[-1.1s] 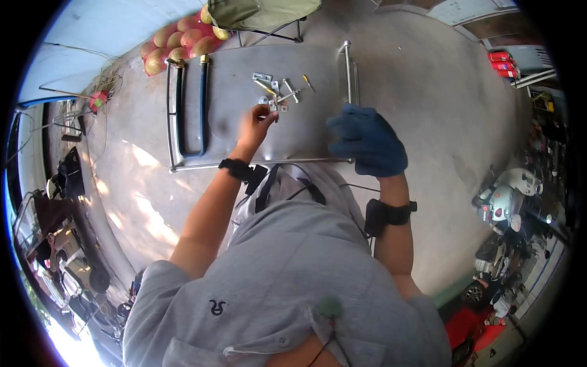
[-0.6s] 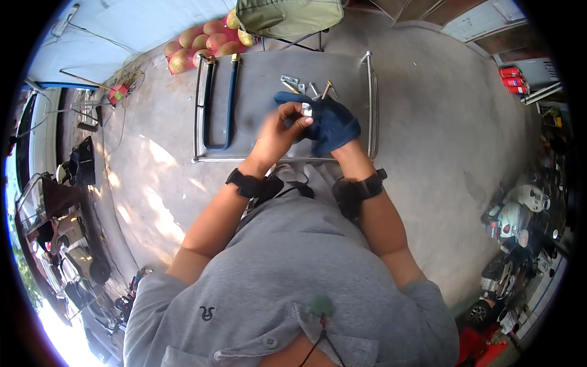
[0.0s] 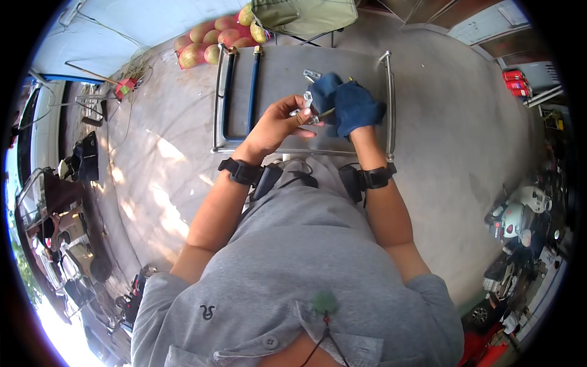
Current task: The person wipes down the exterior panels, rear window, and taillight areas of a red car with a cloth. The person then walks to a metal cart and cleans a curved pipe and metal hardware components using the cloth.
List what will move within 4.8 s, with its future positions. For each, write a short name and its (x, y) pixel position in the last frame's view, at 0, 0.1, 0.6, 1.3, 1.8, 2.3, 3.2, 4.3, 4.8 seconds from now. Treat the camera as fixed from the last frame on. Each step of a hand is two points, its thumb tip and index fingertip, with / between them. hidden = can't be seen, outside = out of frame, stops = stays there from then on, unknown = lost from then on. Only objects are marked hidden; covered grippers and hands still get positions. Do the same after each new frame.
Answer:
blue cloth: (349, 104) (350, 112) (346, 120) (382, 124) (422, 137) (426, 115) (424, 124) (372, 122) (365, 128)
metal pipe clamp with long bolt: (312, 112) (312, 106) (302, 108) (292, 112) (316, 122) (321, 124) (329, 122) stops
gold anchor bolt: (318, 84) (318, 84) (318, 84) (318, 84) (318, 84) (318, 84) (318, 84) hidden (353, 129)
left hand: (311, 111)/(315, 111) (313, 113)/(315, 110) (322, 132)/(328, 114) (276, 100)/(285, 95) (305, 134)/(309, 128) (310, 134)/(307, 135) (311, 85)/(312, 75) (362, 131)/(358, 120) (353, 134)/(352, 138)
right hand: (342, 110)/(345, 103) (338, 104)/(338, 100) (321, 119)/(324, 101) (390, 104)/(385, 98) (439, 124)/(428, 116) (432, 105)/(417, 95) (408, 138)/(408, 118) (357, 109)/(358, 105) (341, 124)/(342, 120)

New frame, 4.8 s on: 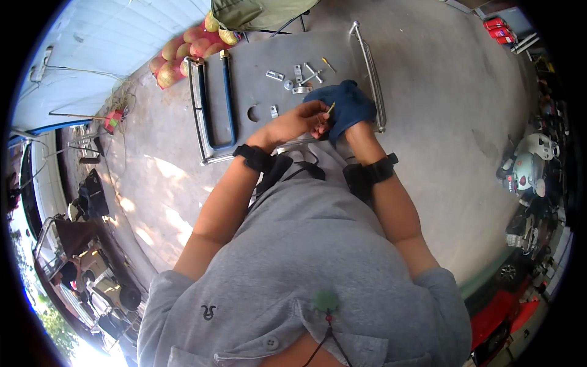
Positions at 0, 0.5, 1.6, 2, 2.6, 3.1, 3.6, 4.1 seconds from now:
blue cloth: (346, 106) (394, 109) (420, 91) (377, 89) (331, 88) (303, 97) (308, 103) (336, 116)
gold anchor bolt: (328, 111) (296, 110) (306, 106) (311, 103) hidden hidden hidden hidden
long silver bolt: (311, 77) (311, 77) (311, 77) (310, 80) (306, 88) (277, 107) (278, 99) (279, 92)
left hand: (328, 117)/(330, 120) (303, 125)/(298, 127) (308, 82)/(303, 78) (361, 84)/(358, 75) (308, 97)/(304, 79) (284, 108)/(280, 100) (280, 97)/(266, 83) (281, 83)/(288, 94)
right hand: (319, 107)/(320, 103) (382, 87)/(382, 93) (410, 82)/(408, 83) (357, 79)/(350, 80) (315, 63)/(310, 68) (277, 87)/(278, 99) (283, 93)/(282, 83) (325, 111)/(328, 105)

